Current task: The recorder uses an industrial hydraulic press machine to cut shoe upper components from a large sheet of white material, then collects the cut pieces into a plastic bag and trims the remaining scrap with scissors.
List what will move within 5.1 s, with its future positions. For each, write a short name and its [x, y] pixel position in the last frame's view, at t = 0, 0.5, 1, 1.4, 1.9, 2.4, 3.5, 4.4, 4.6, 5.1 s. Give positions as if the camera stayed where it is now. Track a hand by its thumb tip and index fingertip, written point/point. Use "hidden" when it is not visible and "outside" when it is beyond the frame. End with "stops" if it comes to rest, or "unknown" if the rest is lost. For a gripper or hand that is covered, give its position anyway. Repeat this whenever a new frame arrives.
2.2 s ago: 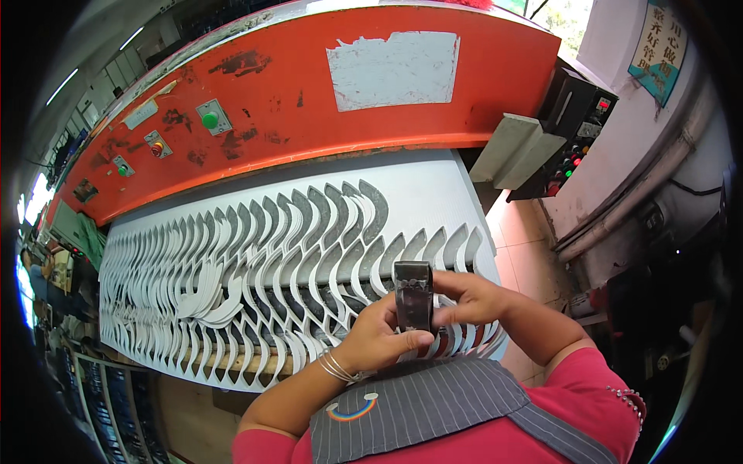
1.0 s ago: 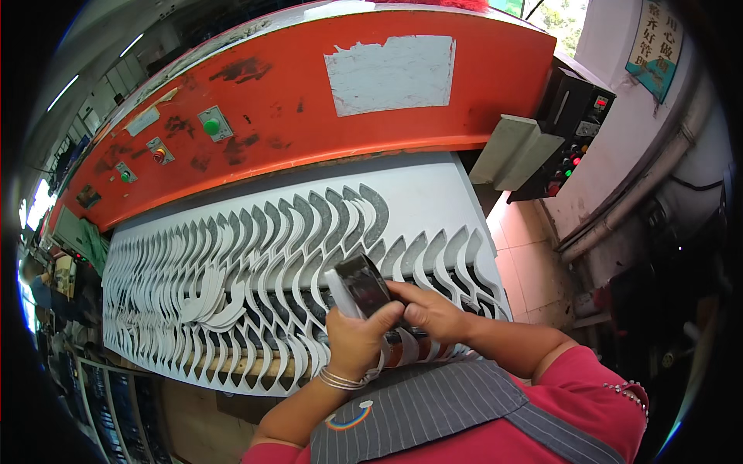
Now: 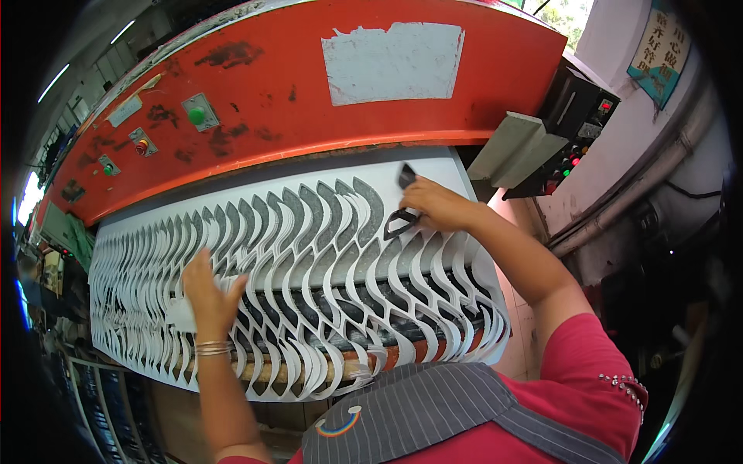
black metal cutting die: [403, 205] [382, 200] [384, 198] [384, 212] [384, 212] [384, 212] [384, 212] [440, 278] [433, 311] [422, 335]
large white sheet with cutouts: [290, 274] [290, 274] [290, 274] [290, 274] [290, 274] [290, 274] [271, 286] [295, 266] stops
left hand: [242, 280]/[212, 256] [384, 248]/[371, 228] [386, 245]/[375, 225] [319, 226]/[302, 204] [90, 245]/[76, 251] [163, 303]/[163, 293] [356, 326]/[350, 313] [454, 318]/[444, 279] [449, 356]/[447, 320] [442, 377]/[434, 344]
right hand: [416, 226]/[403, 208] [396, 229]/[383, 190] [396, 235]/[390, 189] [388, 239]/[385, 182] [152, 264]/[150, 227] [273, 364]/[262, 323] [388, 320]/[370, 301] [465, 298]/[450, 250] [459, 344]/[434, 318] [424, 361]/[413, 335]

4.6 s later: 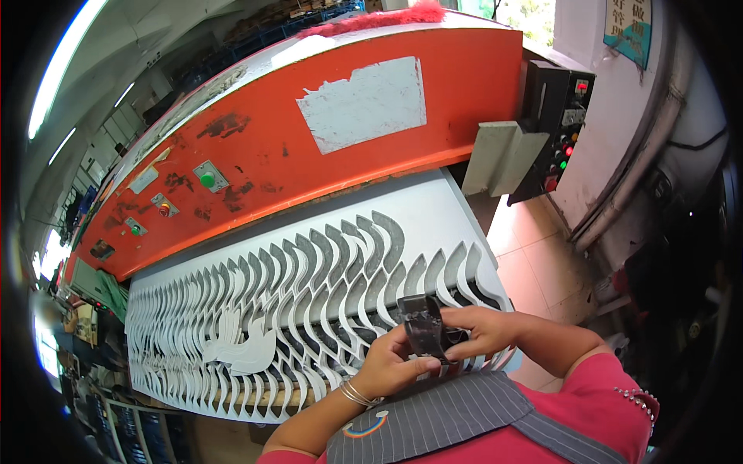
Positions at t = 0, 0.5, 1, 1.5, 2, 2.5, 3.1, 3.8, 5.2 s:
black metal cutting die: [424, 326] [419, 348] [379, 306] [455, 252] [413, 219] [408, 221] [406, 222] hidden hidden
large white sheet with cutouts: [302, 297] [302, 297] [302, 297] [302, 297] [302, 297] [302, 297] [302, 297] [302, 297] [310, 329]
stack of curved white pieces: hidden [404, 361] [356, 316] [330, 345] [266, 327] stops
left hand: [437, 364]/[436, 332] [434, 383]/[428, 355] [398, 328]/[394, 322] [300, 339]/[316, 342] [336, 297]/[314, 265] [415, 263]/[399, 248] [414, 263]/[399, 245] [175, 275]/[165, 275] [350, 364]/[342, 368]
right hand: [447, 353]/[426, 332] [424, 371]/[414, 349] [404, 339]/[395, 306] [476, 243]/[448, 262] [425, 232]/[416, 231] [421, 253]/[410, 209] [421, 254]/[409, 210] [331, 317]/[325, 281] [384, 379]/[369, 361]

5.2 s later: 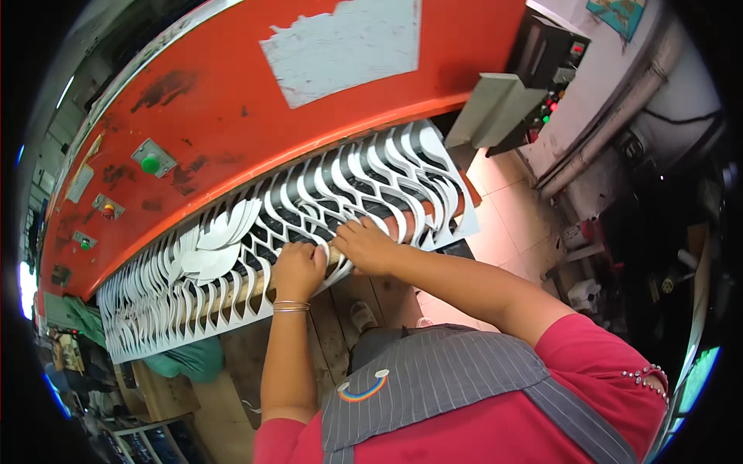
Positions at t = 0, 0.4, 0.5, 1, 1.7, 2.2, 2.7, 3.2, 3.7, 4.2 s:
black metal cutting die: hidden [363, 111] [363, 111] [354, 116] [426, 85] [431, 181] [424, 186] [413, 183] [405, 146] [470, 127]
large white sheet with cutouts: [279, 226] [283, 206] [280, 212] [280, 199] stops
stack of curved white pieces: hidden hidden hidden hidden hidden hidden [400, 231] [380, 230] [359, 223] [255, 260]
left hand: [322, 251]/[314, 259] [320, 240]/[310, 252] [318, 223]/[309, 234] [376, 180]/[357, 162] [412, 176]/[393, 139] [438, 223]/[434, 198] [437, 229]/[424, 206] [429, 219]/[413, 197] [380, 178]/[386, 189] [253, 215]/[267, 221]
right hand: [357, 269]/[339, 248] [373, 265]/[346, 243] [385, 231]/[362, 217] [371, 145]/[366, 143] [437, 116]/[430, 89] [428, 226]/[403, 200] [412, 228]/[400, 204] [395, 217]/[385, 196] [415, 171]/[397, 170] [483, 120]/[458, 128]

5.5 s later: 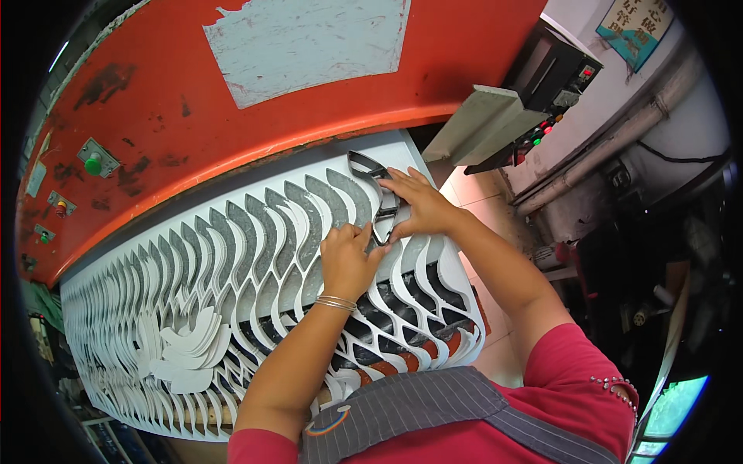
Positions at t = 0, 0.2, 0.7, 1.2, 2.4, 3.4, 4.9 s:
black metal cutting die: [378, 195] [379, 200] [373, 250] hidden hidden [374, 187] [445, 408]
large white sheet with cutouts: [261, 284] [261, 284] [261, 284] [261, 284] [257, 322] [254, 297] [254, 297]
left hand: [387, 252]/[371, 228] [389, 254]/[370, 230] [218, 281]/[205, 258] [63, 337]/[55, 349] [380, 408]/[359, 406] [402, 278]/[371, 246] [462, 425]/[432, 391]
right hand: [395, 243]/[381, 181] [396, 244]/[381, 183] [403, 296]/[401, 218] [116, 383]/[101, 354] [416, 451]/[417, 437] [384, 237]/[377, 229] [423, 411]/[410, 380]

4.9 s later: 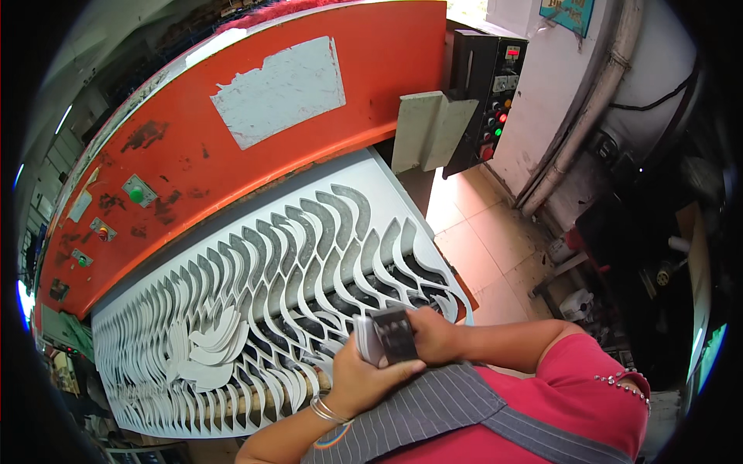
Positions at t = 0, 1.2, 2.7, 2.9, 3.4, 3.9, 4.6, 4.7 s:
black metal cutting die: [395, 336] [406, 209] [377, 192] [374, 195] [389, 208] stops
large white sheet with cutouts: [260, 295] [260, 295] [260, 295] [273, 286] [223, 345] [223, 345] [264, 336] [275, 337]
stack of curved white pieces: [367, 340] [200, 336] [211, 332] stops
left hand: [420, 362]/[391, 332] [205, 324]/[177, 310] [371, 235]/[372, 211] [364, 238]/[363, 214] [121, 311]/[115, 308] [83, 317]/[77, 315] [296, 387]/[291, 378] [317, 384]/[307, 376]
right hand: [388, 353]/[372, 322] [415, 225]/[402, 210] [390, 230]/[383, 192] [390, 232]/[379, 189] [290, 321]/[270, 275] [109, 292]/[105, 281] [324, 420]/[310, 403] [365, 424]/[354, 407]

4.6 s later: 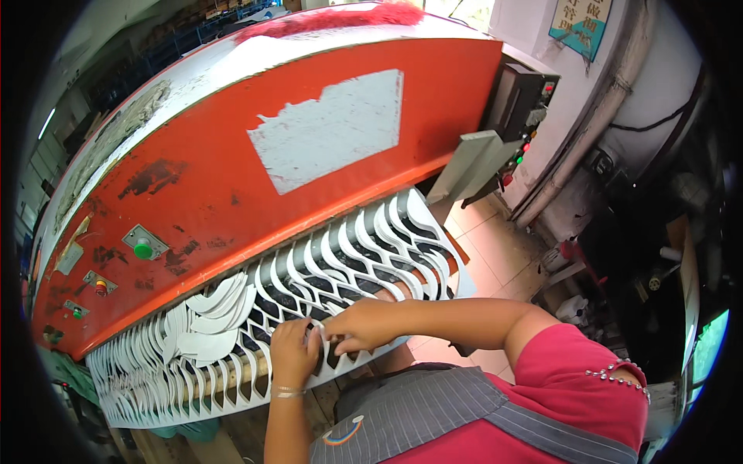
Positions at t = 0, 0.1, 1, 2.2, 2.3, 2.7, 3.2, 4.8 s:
black metal cutting die: [386, 181] [386, 181] [386, 181] [407, 214] [404, 234] [389, 279] [390, 278] [316, 272]
large white sheet with cutouts: [276, 296] [287, 295] [287, 260] [286, 254] [286, 254] [286, 254] [286, 254] [186, 397]
stack of curved white pieces: hidden hidden hidden hidden hidden hidden [370, 287] [206, 423]
left hand: [313, 331]/[308, 323] [333, 327]/[322, 321] [365, 270]/[353, 258] [429, 239]/[414, 220] [424, 254]/[414, 235] [425, 301]/[404, 272] [424, 291]/[401, 273] [268, 446]/[245, 436]
right hand: [343, 355]/[329, 341] [381, 354]/[370, 341] [411, 201]/[397, 195] [423, 206]/[409, 192] [424, 223]/[402, 210] [416, 302]/[394, 288] [398, 299]/[379, 285] [325, 312]/[328, 292]

